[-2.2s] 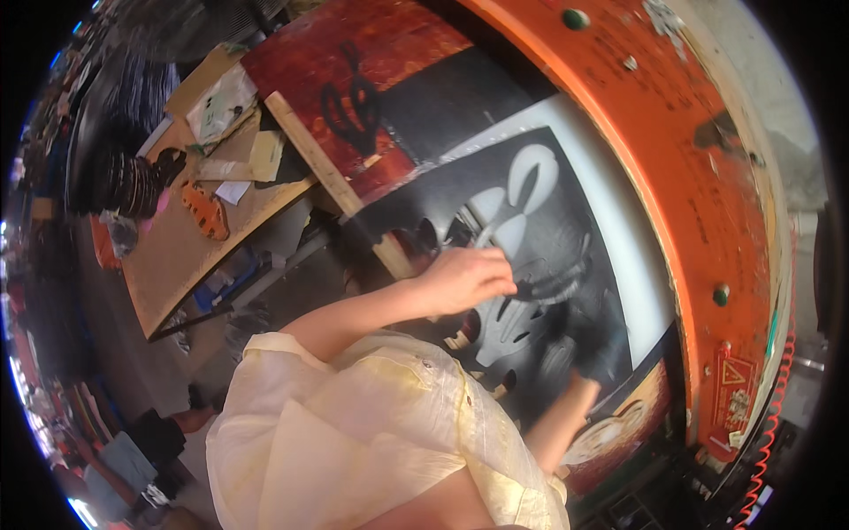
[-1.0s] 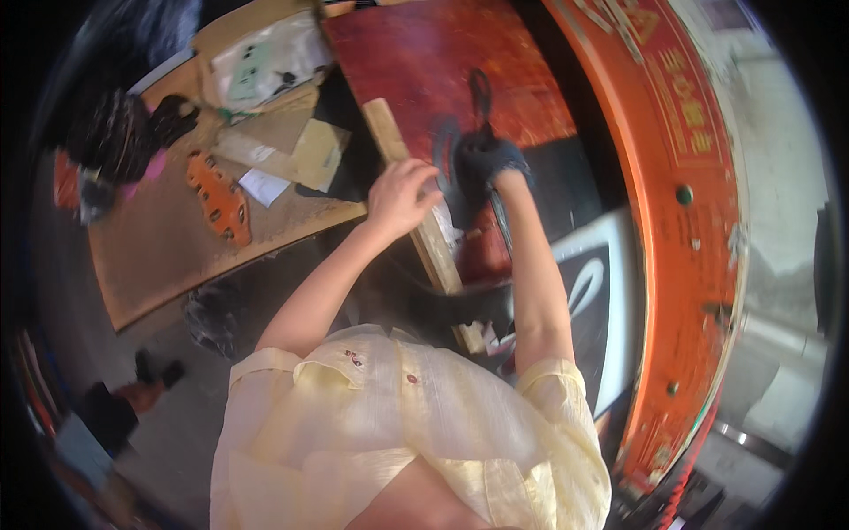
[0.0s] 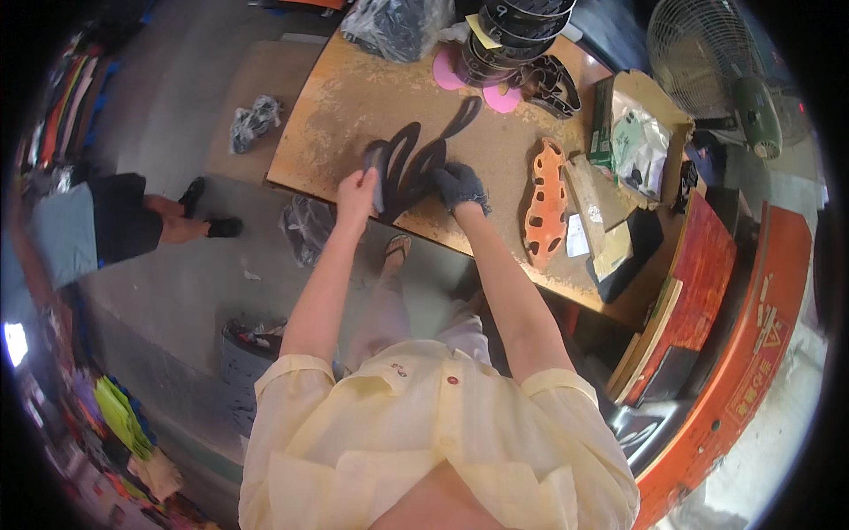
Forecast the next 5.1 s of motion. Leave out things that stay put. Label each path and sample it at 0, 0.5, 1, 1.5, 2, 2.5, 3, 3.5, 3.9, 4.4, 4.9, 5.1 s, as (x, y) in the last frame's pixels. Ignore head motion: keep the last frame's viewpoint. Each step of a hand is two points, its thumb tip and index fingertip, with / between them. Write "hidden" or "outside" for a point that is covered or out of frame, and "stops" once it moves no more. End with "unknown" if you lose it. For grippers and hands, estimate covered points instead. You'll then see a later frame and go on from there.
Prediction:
black sheet with many cut-out holes: (637, 431) (637, 431) (574, 441) (561, 448) (466, 455) (285, 430) (281, 400) stops
left hand: (372, 166)/(373, 184) (400, 104)/(387, 85) (597, 360)/(609, 352) (641, 376)/(652, 366) (572, 451)/(569, 440) (366, 502)/(366, 495) (331, 443)/(331, 444) (332, 437)/(331, 432) (242, 413)/(245, 409) (239, 440)/(242, 438) (228, 487)/(230, 484) (243, 496)/(245, 493)
right hand: (432, 171)/(438, 172) (488, 287)/(496, 275) (542, 499)/(537, 509) (507, 522)/(507, 516) outside/(411, 525) (225, 499)/(221, 491) (219, 378)/(214, 368) (198, 286)/(203, 282) (119, 340)/(120, 339) (131, 381)/(133, 377) (150, 436)/(150, 435) (179, 482)/(179, 481)

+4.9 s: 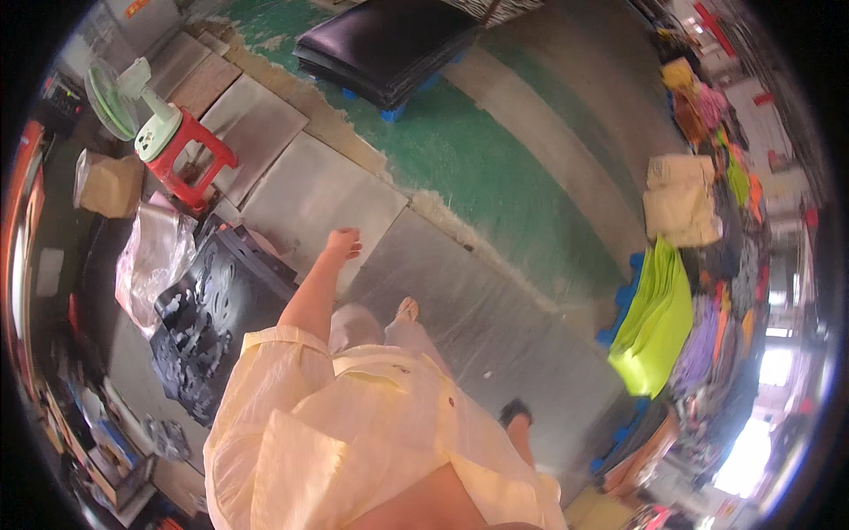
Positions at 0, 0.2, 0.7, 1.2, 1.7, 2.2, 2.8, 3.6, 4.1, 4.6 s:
large smooth black sheet: (389, 40) (389, 40) (389, 40) (389, 40) (386, 41) (387, 28) outside (400, 59) (324, 249) (187, 335)
left hand: (357, 228)/(357, 230) (351, 185)/(352, 187) (382, 92)/(378, 101) (394, 83)/(392, 89) (368, 84)/(353, 94) (374, 57)/(378, 68) outside (428, 61)/(449, 81) (379, 364)/(402, 361) (295, 499)/(302, 493)
right hand: (513, 386)/(508, 388) (569, 243)/(565, 245) (504, 136)/(505, 143) (493, 75)/(498, 80) (515, 63)/(517, 68) (471, 49)/(471, 55) (464, 16)/(459, 30) (431, 27)/(426, 40) (228, 178)/(233, 176) (113, 345)/(108, 330)

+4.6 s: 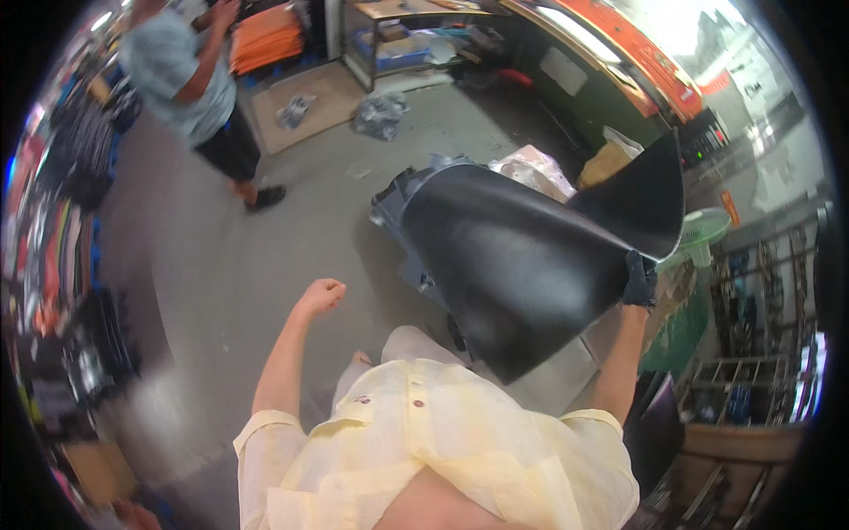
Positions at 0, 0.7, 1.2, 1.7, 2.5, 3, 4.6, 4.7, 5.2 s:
large smooth black sheet: (537, 258) (479, 153) (479, 107) (555, 24) (555, 44) (560, 62) (581, 47) stops
sandal-shaped cutting die: hidden (624, 78) (624, 78) (624, 78) (624, 78) (624, 78) (624, 78) (625, 84) (630, 103)
left hand: (347, 284)/(345, 293) (388, 80)/(397, 92) (446, 12)/(450, 20) outside outside (554, 13)/(551, 11) (533, 14)/(533, 12) (524, 12)/(525, 10) (524, 18)/(523, 18)
right hand: (634, 252)/(635, 245) (565, 75)/(569, 76) (556, 75)/(564, 80) (624, 34)/(628, 37) (589, 59)/(590, 61) (621, 61)/(624, 67) (614, 69)/(628, 80) (611, 79)/(632, 93) (639, 98)/(642, 109)

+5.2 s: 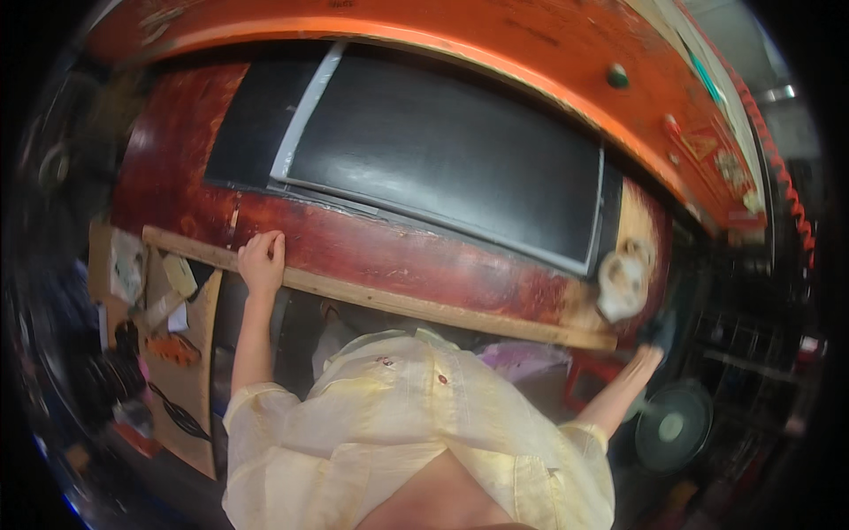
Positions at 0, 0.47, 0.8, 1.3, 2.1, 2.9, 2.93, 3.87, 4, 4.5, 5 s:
sandal-shaped cutting die: (624, 281) (619, 262) (619, 268) (607, 274) (383, 105) (385, 61) (385, 61) (385, 61) (385, 61) (377, 100) (386, 141)
red wooden sliding board: (405, 258) (405, 258) (405, 258) (405, 258) (386, 231) (422, 155) (422, 151) (410, 127) (410, 134) (362, 215) (344, 268)
left hand: (278, 238)/(276, 235) (280, 245)/(279, 240) (278, 247)/(277, 244) (288, 246)/(286, 247) (316, 251)/(312, 253) (336, 164)/(334, 144) (336, 160)/(334, 137) (343, 146)/(334, 123) (339, 159)/(330, 137) (311, 226)/(304, 231) (302, 298)/(292, 302)
right hand: (647, 292)/(646, 283) (588, 264)/(619, 279) (594, 267)/(633, 267) (612, 281)/(608, 254) (347, 92)/(399, 73) (618, 106)/(608, 114) (615, 112)/(605, 120) (442, 164)/(458, 158) (443, 173)/(461, 171) (371, 79)/(426, 64) (360, 97)/(412, 77)

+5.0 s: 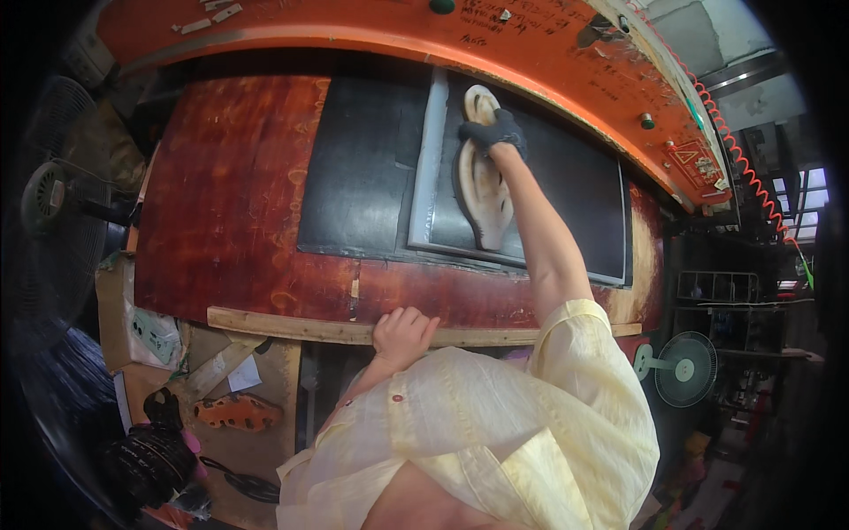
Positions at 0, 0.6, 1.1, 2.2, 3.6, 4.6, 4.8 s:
sandal-shaped cutting die: (483, 168) (546, 235) (561, 252) (561, 226) hidden (524, 117) (524, 117)
red wooden sliding board: (431, 289) (453, 306) (453, 306) (453, 306) (471, 166) (451, 183) (445, 214)
small black crescent cutout: hidden hidden (445, 136) (316, 176) stops
left hand: (434, 319)/(424, 325) (430, 292)/(427, 285) (447, 121)/(437, 132) (299, 220)/(278, 199) (411, 141)/(409, 134) (416, 182)/(406, 185) (418, 216)/(409, 219)
right hand: (467, 128)/(497, 113) (553, 211)/(543, 199) (565, 232)/(555, 221) (562, 182)/(555, 173) (552, 176)/(552, 175) (539, 206)/(540, 210) (547, 206)/(549, 210)

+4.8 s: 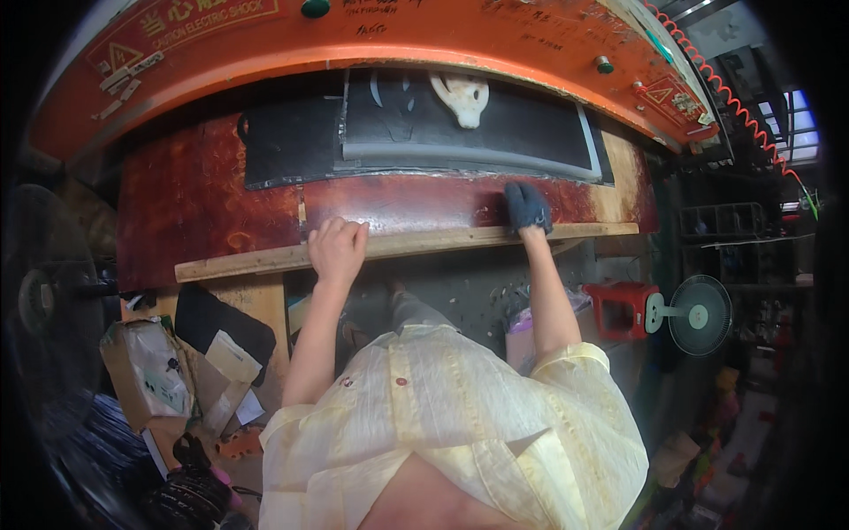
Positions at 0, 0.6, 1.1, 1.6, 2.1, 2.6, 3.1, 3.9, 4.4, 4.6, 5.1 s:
large smooth black sheet: (464, 130) (464, 130) (464, 130) (486, 194) (490, 195) (519, 200) (519, 200) (519, 200) (519, 200) (519, 200) (511, 200)
sandal-shaped cutting die: (462, 95) (474, 149) (493, 175) (510, 175) (573, 213) (552, 222) (547, 226) (551, 225) (593, 264) (599, 284) (586, 209)
red wooden sliding board: (411, 203) (416, 293) (424, 317) stops
small black crescent cutout: hidden hidden hidden hidden (589, 165) (560, 164) (559, 160) (286, 194) (249, 285) stops
left hand: (364, 227)/(356, 232) (383, 323)/(378, 327) (370, 329)/(367, 323) (406, 227)/(394, 195) (370, 210)/(365, 189) (538, 178)/(520, 162) (510, 130)/(503, 121) (254, 179)/(244, 167) (526, 166)/(521, 137) (571, 205)/(567, 174) (423, 284)/(427, 276)
right hand: (506, 181)/(510, 183) (440, 106)/(485, 96) (478, 131)/(502, 120) (501, 125)/(496, 129) (584, 198)/(570, 189) (572, 192)/(556, 183) (562, 188)/(543, 180) (567, 203)/(544, 193) (612, 267)/(594, 255) (618, 289)/(601, 278) (594, 171)/(592, 160)

